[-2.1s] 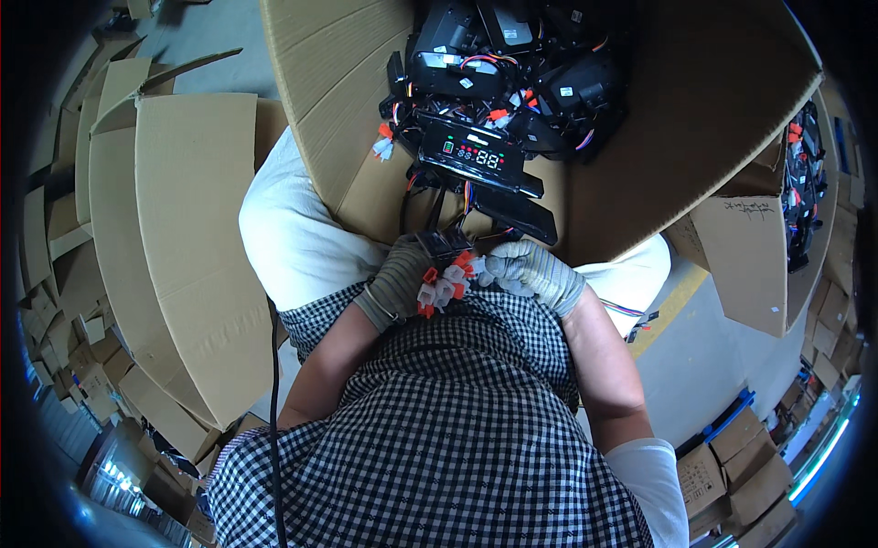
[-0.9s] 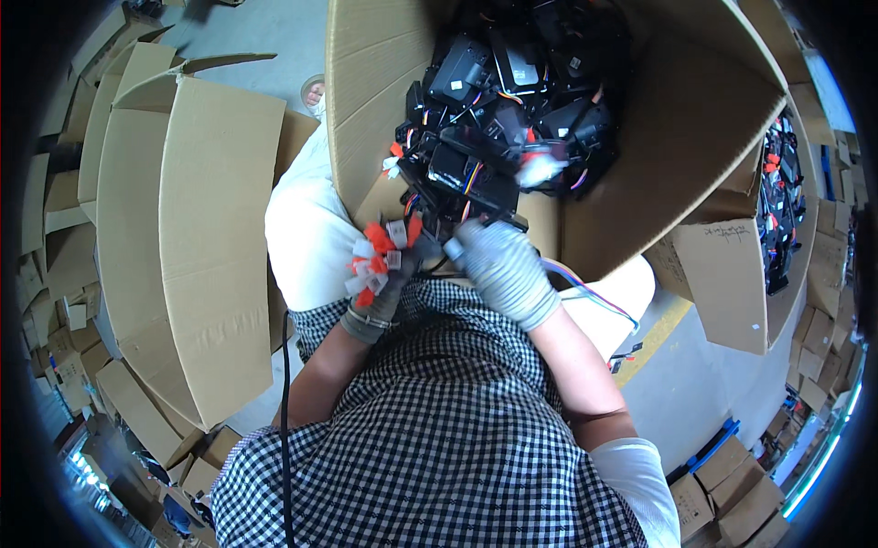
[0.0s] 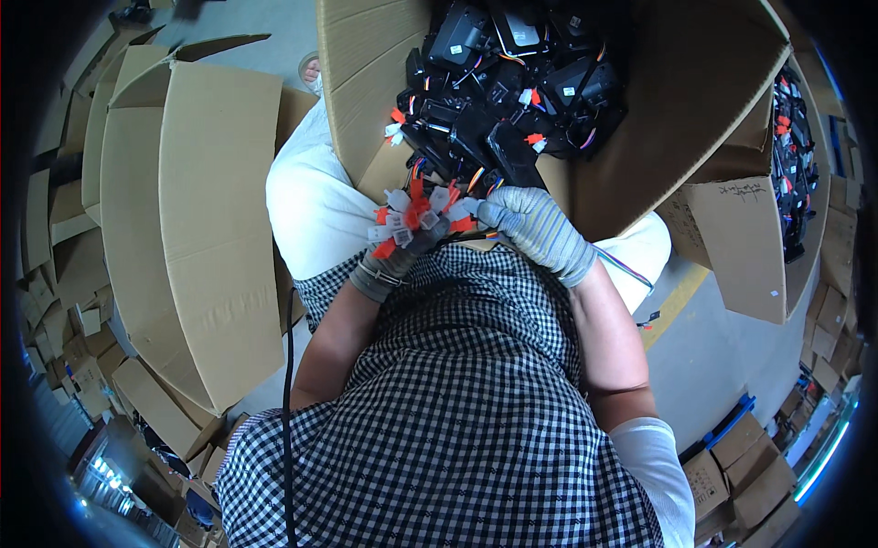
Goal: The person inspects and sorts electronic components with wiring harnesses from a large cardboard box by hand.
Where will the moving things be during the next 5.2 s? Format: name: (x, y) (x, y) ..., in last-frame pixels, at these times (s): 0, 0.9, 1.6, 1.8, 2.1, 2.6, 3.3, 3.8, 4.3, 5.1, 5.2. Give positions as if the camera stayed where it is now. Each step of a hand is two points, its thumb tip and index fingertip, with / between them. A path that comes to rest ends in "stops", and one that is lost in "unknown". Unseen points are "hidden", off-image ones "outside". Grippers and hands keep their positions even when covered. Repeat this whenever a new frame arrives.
bunch of black display units with wiring harnesses: (453, 162) (489, 174) (475, 170) (469, 167) (469, 157) (469, 159) (489, 159) (419, 268) (81, 226) hidden hidden
multicolored test cable with white plug: (615, 263) (581, 299) (619, 302) (603, 298) (600, 226) (600, 226) (600, 226) (674, 347) (679, 284) (602, 248) (599, 249)
black display unit with wiring harness: hidden hidden hidden hidden hidden (566, 210) (662, 374) (617, 357) (617, 357) hidden hidden
left hand: (421, 206)/(431, 204) (444, 213)/(464, 229) (436, 221)/(459, 233) (433, 216)/(451, 223) (435, 202)/(420, 180) (425, 194)/(426, 171) (423, 171)/(424, 151) (199, 209)/(228, 92) unknown
right hand: (482, 211)/(482, 219) (489, 265)/(474, 261) (550, 150)/(538, 165) (510, 212)/(499, 223) (440, 257)/(432, 251) (585, 262)/(578, 248) (672, 347)/(664, 342) (727, 384)/(734, 374) (770, 333)/(773, 308) (537, 180)/(528, 176) (525, 181)/(517, 173)

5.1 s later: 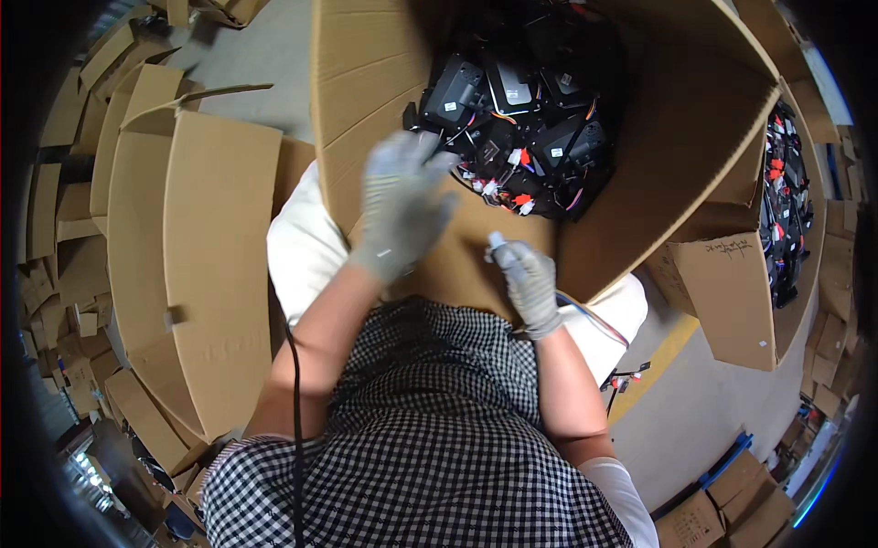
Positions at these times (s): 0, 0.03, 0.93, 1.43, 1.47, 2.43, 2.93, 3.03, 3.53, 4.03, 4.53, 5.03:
multicolored test cable with white plug: (583, 310) (580, 311) (569, 305) (587, 333) (588, 335) (575, 376) (593, 382) (594, 379) (585, 369) (585, 372) hidden hidden
bunch of black display units with wiring harnesses: hidden hidden (474, 176) (463, 254) (459, 252) (454, 231) (453, 228) (453, 226) (455, 226) (462, 228) (474, 225) (462, 226)
left hand: (414, 197)/(408, 154) (453, 191)/(451, 154) (468, 260)/(466, 247) (444, 359)/(455, 337) (446, 359)/(455, 339) (459, 331)/(457, 311) (455, 330)/(452, 316) (456, 330)/(453, 316) (455, 320)/(450, 308) (452, 302)/(472, 294) (448, 288)/(453, 276) (433, 307)/(442, 284)
right hand: (502, 258)/(494, 253) (492, 257)/(485, 249) (481, 255)/(476, 253) (499, 341)/(480, 351) (497, 350)/(478, 359) (482, 333)/(470, 343) (477, 330)/(466, 342) (477, 329)/(466, 341) (482, 324)/(470, 334) (516, 327)/(495, 333) (479, 298)/(480, 300) (451, 301)/(452, 306)

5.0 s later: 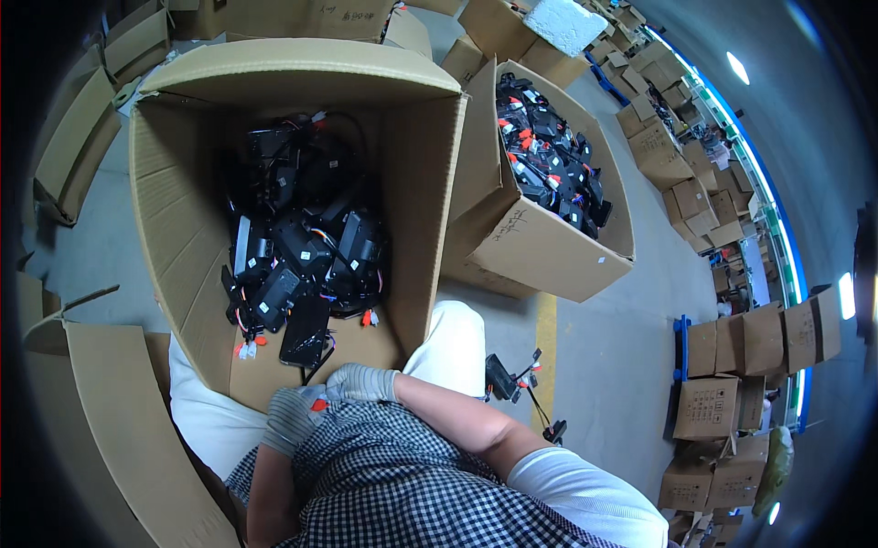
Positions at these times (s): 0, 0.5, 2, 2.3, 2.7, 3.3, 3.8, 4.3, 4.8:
multicolored test cable with white plug: hidden hidden (414, 454) (412, 455) (339, 408) (381, 394) (415, 382) (420, 386) (353, 401)
bunch of black display units with wiring harnesses: (306, 336) (308, 333) (289, 346) (300, 338) (288, 351) (280, 351) stops
left hand: (323, 410)/(318, 388) (313, 384)/(314, 379) (390, 463)/(401, 444) (390, 460)/(396, 438) (323, 417)/(316, 398) (305, 409)/(297, 390) (318, 396)/(314, 366) (310, 387)/(302, 368) (310, 398)/(311, 382)
right hand: (332, 396)/(336, 401) (323, 371)/(324, 371) (304, 356)/(297, 329) (316, 352)/(311, 329) (342, 413)/(333, 410) (367, 279)/(364, 279) (327, 409)/(319, 406) (325, 406)/(320, 396) (327, 380)/(320, 380)

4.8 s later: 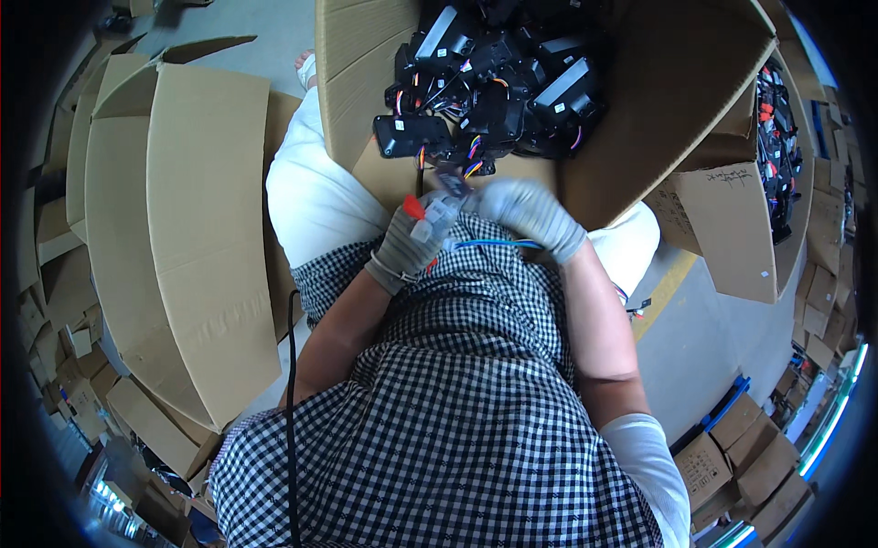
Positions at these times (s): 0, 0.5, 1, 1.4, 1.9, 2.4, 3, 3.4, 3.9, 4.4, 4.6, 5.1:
multicolored test cable with white plug: (494, 244) (486, 290) (581, 293) (577, 298) (597, 279) (613, 264) (584, 234) (583, 234) (577, 230) (567, 222) (554, 211) (566, 223)
bunch of black display units with wiring harnesses: (439, 153) (433, 163) (430, 182) (427, 193) (422, 208) (425, 183) (419, 181) (417, 178) (430, 178) (412, 155) (437, 163) (444, 182)
left hand: (447, 217)/(460, 201) (451, 316)/(459, 265) (450, 291)/(458, 270) (469, 302)/(477, 291) (464, 310)/(465, 306) (467, 290)/(470, 287) (445, 302)/(458, 308) (450, 301)/(464, 297) (458, 281)/(472, 268) (412, 218)/(427, 198) (413, 214)/(428, 177) (413, 237)/(445, 226)
right hand: (488, 208)/(476, 204) (445, 225)/(439, 212) (471, 287)/(481, 272) (478, 286)/(479, 278) (526, 185)/(534, 190) (474, 118)/(481, 131) (485, 135)/(485, 148) (491, 127)/(488, 139) (451, 135)/(453, 133) (460, 183)/(455, 182) (453, 241)/(449, 233) (495, 247)/(482, 252)

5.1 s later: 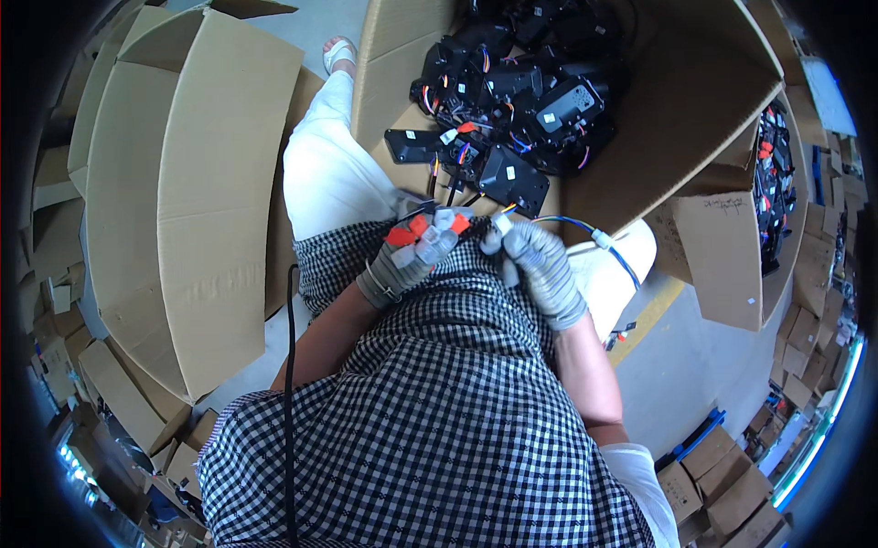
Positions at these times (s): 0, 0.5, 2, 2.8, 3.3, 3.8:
multicolored test cable with white plug: (573, 223) (571, 206) (585, 209) stops
bunch of black display units with wiring harnesses: (464, 175) (466, 183) (486, 175) (494, 179) (437, 154) (471, 161)
left hand: (428, 223)/(458, 217) (445, 282)/(441, 272) (460, 284)/(457, 267) (388, 145)/(394, 127) (427, 228)/(443, 210) (468, 224)/(472, 220)
right hand: (507, 239)/(493, 244) (499, 264)/(505, 260) (539, 201)/(535, 186) (495, 145)/(505, 148) (502, 193)/(496, 185) (560, 222)/(539, 226)

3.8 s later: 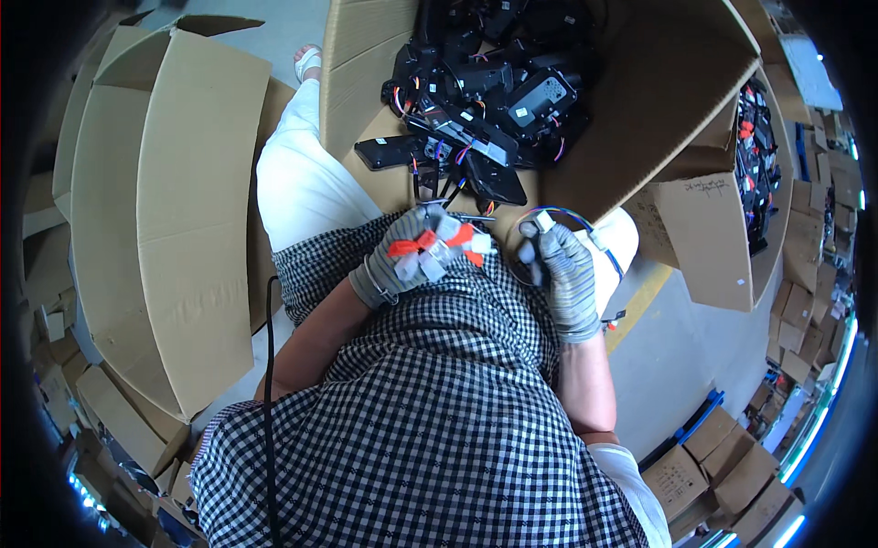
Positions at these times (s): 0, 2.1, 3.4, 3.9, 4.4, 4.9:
multicolored test cable with white plug: (573, 216) (554, 205) (565, 220) (550, 205) (575, 234) (563, 220)
bunch of black display units with wiring harnesses: (446, 171) (427, 162) (423, 175) (434, 163) (441, 172) (446, 169)
left hand: (446, 238)/(451, 233) (417, 236)/(418, 240) (385, 272)/(407, 258) (405, 237)/(413, 220) (401, 223)/(416, 217) (407, 275)/(420, 244)
right hand: (542, 233)/(521, 237) (481, 203)/(476, 191) (472, 115)/(469, 119) (435, 268)/(433, 254) (493, 262)/(476, 264) (459, 278)/(452, 280)

